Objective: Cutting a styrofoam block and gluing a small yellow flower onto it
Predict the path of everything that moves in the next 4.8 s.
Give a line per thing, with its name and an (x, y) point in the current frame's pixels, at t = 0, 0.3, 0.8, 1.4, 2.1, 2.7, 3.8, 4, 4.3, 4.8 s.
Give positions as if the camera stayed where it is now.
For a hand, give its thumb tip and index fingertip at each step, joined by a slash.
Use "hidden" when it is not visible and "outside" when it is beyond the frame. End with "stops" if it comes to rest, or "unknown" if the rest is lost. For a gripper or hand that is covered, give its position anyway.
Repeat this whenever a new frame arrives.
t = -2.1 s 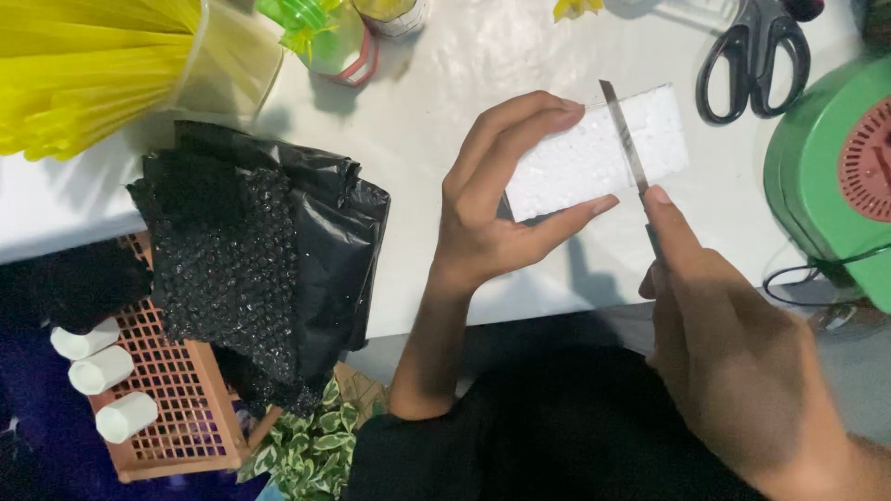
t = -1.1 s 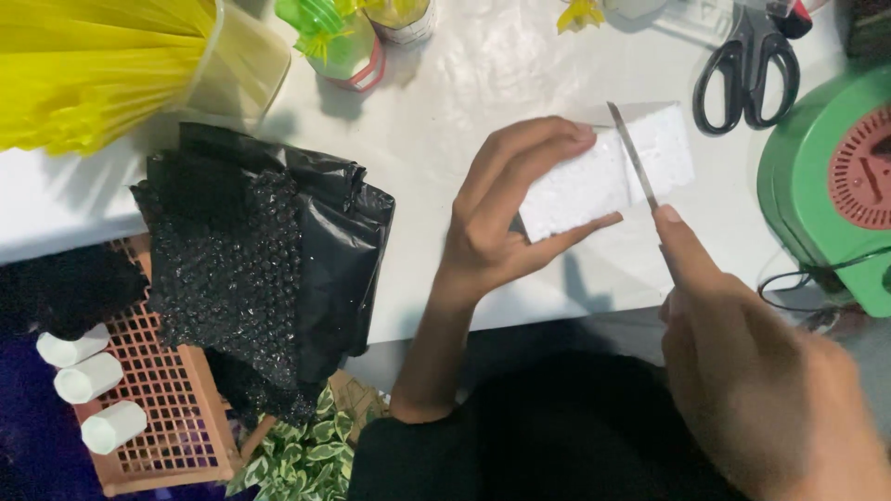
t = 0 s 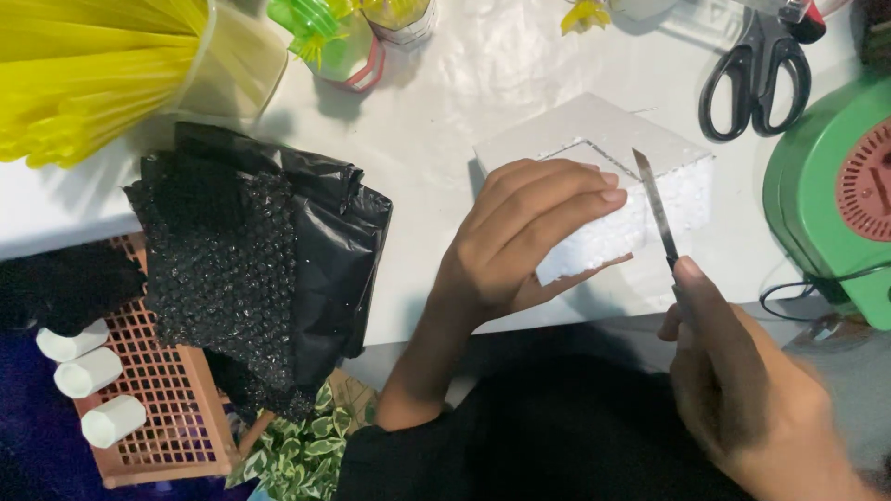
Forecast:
yellow utility knife: (678, 285) (655, 243) (662, 247) (657, 239) (647, 229) (652, 228) (640, 210) (638, 208) (638, 218) (640, 219)
left hand: (615, 254)/(615, 195) (613, 220)/(574, 139) (603, 216)/(572, 142) (603, 214)/(572, 140) (599, 214)/(572, 139) (608, 209)/(569, 133) stops
right hand: (700, 344)/(689, 273) (681, 316)/(664, 215) (704, 315)/(668, 222) (700, 321)/(666, 225) (679, 323)/(657, 215) (686, 331)/(664, 235) (683, 331)/(657, 223) (683, 327)/(653, 223) (678, 323)/(662, 238) (682, 339)/(655, 239)

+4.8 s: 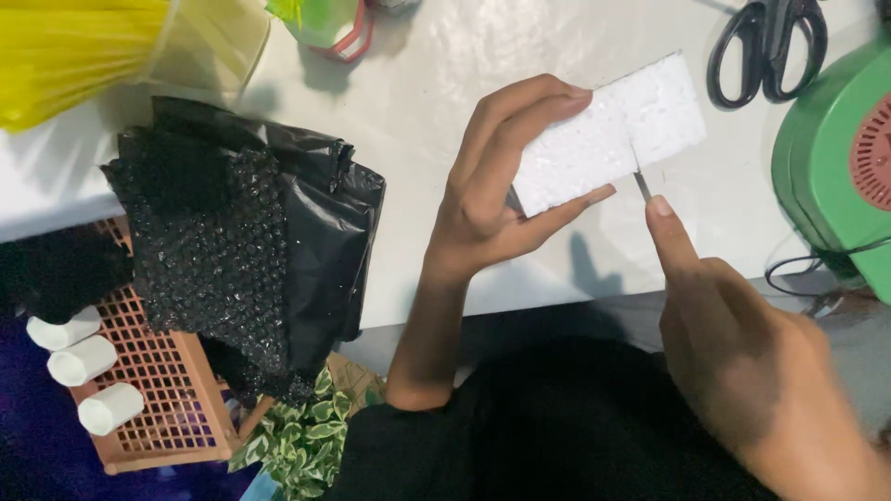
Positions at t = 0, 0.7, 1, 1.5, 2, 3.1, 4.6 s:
yellow utility knife: (646, 193) (642, 189) (633, 179) (629, 175) (638, 188) (625, 178) (620, 180)
right hand: (688, 318)/(662, 213) (695, 321)/(656, 208) (689, 300)/(648, 198) (681, 287)/(645, 192) (677, 323)/(656, 210) (668, 289)/(644, 194) (655, 298)/(640, 192)

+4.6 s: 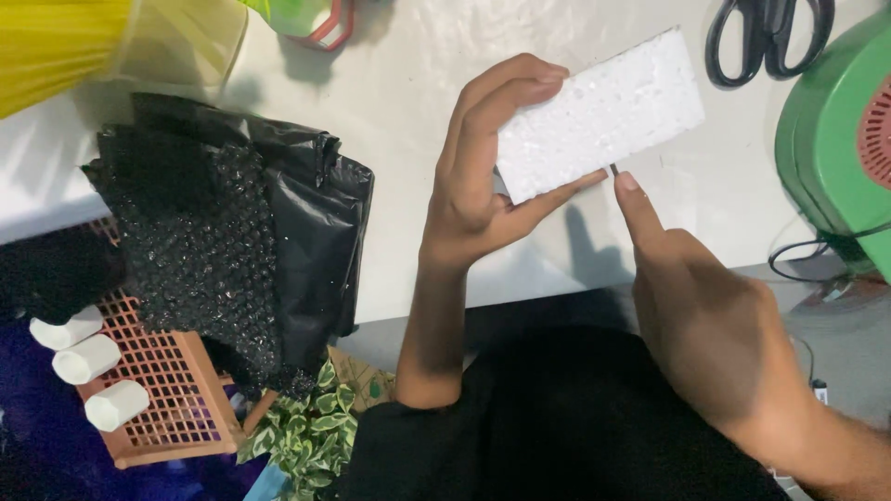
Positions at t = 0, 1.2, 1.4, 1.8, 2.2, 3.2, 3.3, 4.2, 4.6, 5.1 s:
right hand: (653, 290)/(635, 182) (651, 266)/(620, 174) (651, 297)/(637, 198) (652, 302)/(625, 197) (646, 290)/(617, 176) (661, 299)/(619, 177) (647, 280)/(625, 186) (653, 280)/(621, 177) (650, 288)/(627, 185) (648, 288)/(624, 184)

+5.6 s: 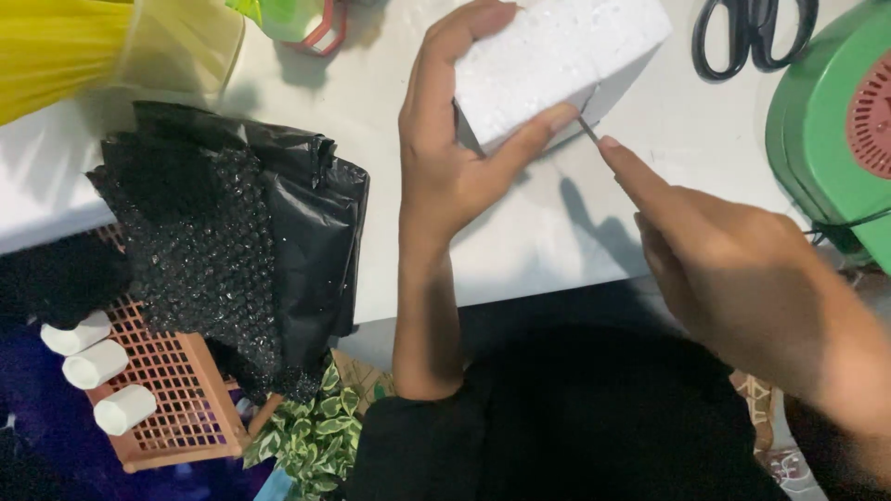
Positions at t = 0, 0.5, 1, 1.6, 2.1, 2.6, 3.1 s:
large white styrofoam block: (560, 67) (576, 64) (548, 62) (558, 114) (597, 133) (629, 142) (671, 137)
small white styrofoam piece: hidden hidden hidden hidden (509, 116) (509, 122) (481, 133)
yellow utility knife: (592, 135) (611, 135) (871, 213) (734, 72) (737, 69) (748, 69) (777, 79)
left hand: (563, 109)/(500, 15) (585, 81)/outside (548, 80)/outside (518, 91)/(493, 30) (514, 111)/(491, 40) (512, 134)/(496, 46) (481, 153)/(462, 55)
right hand: (665, 243)/(618, 147) (700, 224)/(638, 146) (821, 275)/(833, 203) (633, 160)/(681, 87) (647, 161)/(686, 86) (660, 165)/(701, 88) (709, 172)/(716, 75)

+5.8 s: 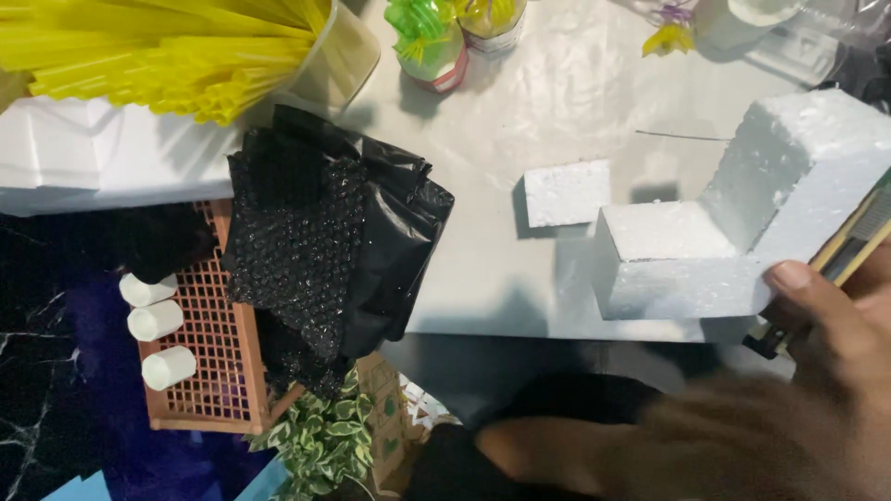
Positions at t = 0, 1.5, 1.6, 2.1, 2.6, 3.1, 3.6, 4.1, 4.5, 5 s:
large white styrofoam block: (745, 223) (110, 156) (117, 155) (120, 148) (126, 133) stops
small white styrofoam piece: (567, 193) (567, 193) (567, 193) (567, 193) (567, 193) (567, 193) (567, 193) (623, 221) (650, 177) (630, 169)
yellow utility knife: (840, 253) (755, 258) (747, 260) (741, 265) (731, 265) (746, 259) (740, 237) (737, 175) (763, 167) (794, 180)
left hand: outside/(718, 484) (67, 168)/(83, 183) (72, 169)/(99, 194) (190, 164)/(77, 161) (197, 115)/(77, 124) (178, 137)/(12, 159) (565, 235)/(524, 136) (605, 243)/(571, 143) (489, 227)/(479, 211) (675, 231)/(573, 155)
right hand: (786, 264)/(804, 210) (696, 276)/(725, 251) (691, 277)/(721, 252) (682, 283)/(713, 254) (677, 286)/(703, 253) (685, 287)/(711, 257) (684, 260)/(697, 224) (667, 227)/(685, 182) (692, 192)/(720, 166) (731, 198)/(737, 174)

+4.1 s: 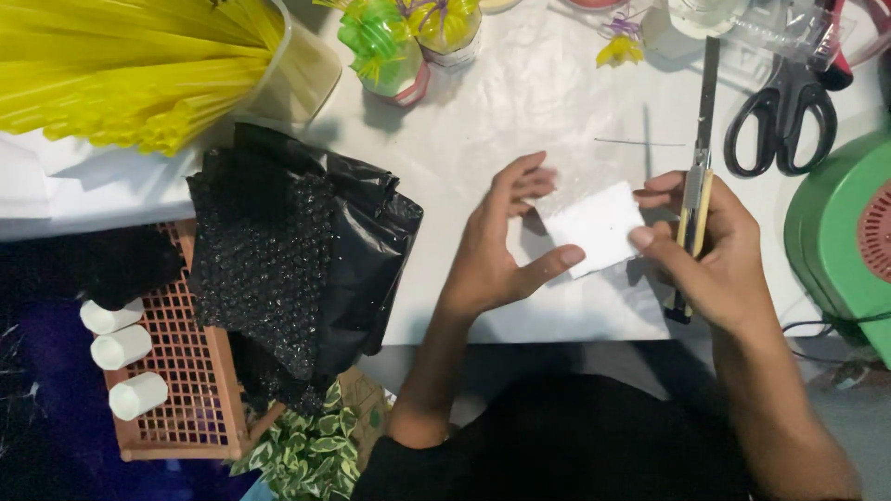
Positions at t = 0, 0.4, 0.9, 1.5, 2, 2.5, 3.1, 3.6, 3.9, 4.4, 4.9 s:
small white styrofoam piece: (594, 230) (618, 186) (597, 181) (593, 184) (592, 196) (587, 218) (576, 205) (525, 162) stops
yellow utility knife: (696, 188) (719, 179) (748, 192) (667, 172) (639, 180) (626, 159) stops
small yellow flower: (620, 52) (620, 52) (620, 52) (620, 52) (620, 52) (620, 52) (620, 52) (620, 52) (613, 55) (627, 82) (679, 290)
left hand: (577, 253)/(540, 156) (464, 241)/(454, 226) (643, 239)/(542, 168) (608, 242)/(570, 140) (597, 225)/(592, 162) (588, 255)/(577, 176) (581, 234)/(567, 169) (542, 200)/(511, 134) (532, 202)/(508, 146) (542, 207)/(515, 154) (660, 292)/(675, 258)
right hand: (636, 233)/(652, 189) (659, 199)/(683, 173) (695, 204)/(699, 180) (660, 204)/(673, 169) (648, 204)/(665, 179) (625, 269)/(632, 211) (680, 214)/(689, 185) (653, 89)/(669, 42) (622, 74)/(628, 50) (642, 88)/(641, 87) (697, 282)/(682, 276)

